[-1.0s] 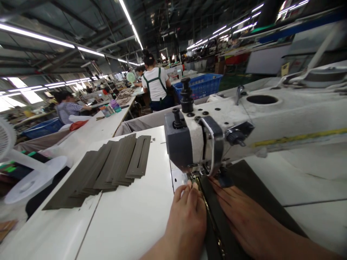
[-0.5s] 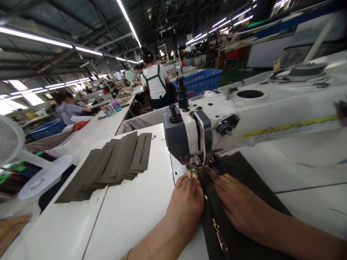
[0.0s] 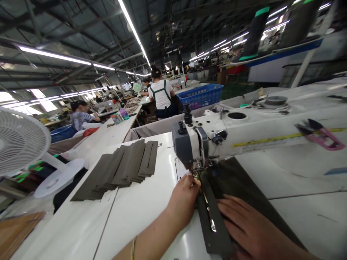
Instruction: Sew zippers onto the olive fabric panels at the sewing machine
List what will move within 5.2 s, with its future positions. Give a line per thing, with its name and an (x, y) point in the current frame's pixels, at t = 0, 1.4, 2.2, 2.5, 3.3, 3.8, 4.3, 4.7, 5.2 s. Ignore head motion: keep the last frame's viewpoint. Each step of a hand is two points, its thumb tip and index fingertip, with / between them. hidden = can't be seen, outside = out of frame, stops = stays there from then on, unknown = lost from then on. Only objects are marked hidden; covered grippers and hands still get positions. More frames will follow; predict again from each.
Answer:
olive fabric panel with gold zipper: (234, 204) (228, 185) (225, 180) (222, 181) (225, 181) (225, 182) (226, 180) (226, 179) (223, 172)
left hand: (198, 189)/(202, 187) (200, 184)/(199, 187) (196, 193)/(200, 182) (198, 193)/(199, 188) (206, 199)/(210, 195) (206, 199)/(210, 196) (200, 202)/(208, 195) (202, 198)/(205, 196) (199, 185)/(200, 184)
right hand: (223, 227)/(207, 211) (215, 207)/(200, 203) (207, 190)/(197, 192) (211, 184)/(200, 184) (210, 175)/(210, 177) (208, 171)/(211, 175) (212, 181)/(208, 182) (219, 196)/(206, 195) (212, 181)/(207, 189)

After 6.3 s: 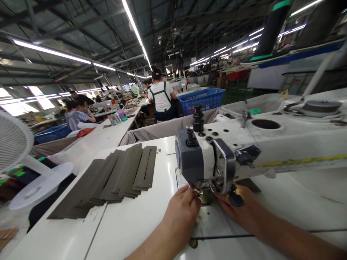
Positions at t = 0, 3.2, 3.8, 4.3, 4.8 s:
olive fabric panel with gold zipper: (228, 188) (277, 244) (276, 244) (268, 240) (264, 231)
left hand: (202, 203)/(203, 204) (206, 210)/(207, 204) (205, 207)/(208, 207) (206, 204)/(207, 205) (203, 199)/(205, 201)
right hand: (220, 196)/(216, 202) (244, 190)/(245, 189) (218, 217)/(212, 211) (219, 205)/(207, 196) (216, 199)/(204, 193)

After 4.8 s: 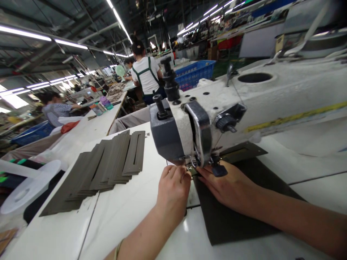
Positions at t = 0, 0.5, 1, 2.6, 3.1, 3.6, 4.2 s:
olive fabric panel with gold zipper: (244, 194) (242, 192) (221, 237) (249, 220) (251, 218) (253, 219) (239, 206)
left hand: (189, 175)/(191, 176) (187, 175)/(190, 177) (193, 226)/(201, 226) (195, 206)/(200, 195) (193, 208)/(199, 199) (194, 207)/(201, 202) (192, 199)/(199, 184)
right hand: (202, 173)/(191, 169) (204, 171)/(197, 166) unknown

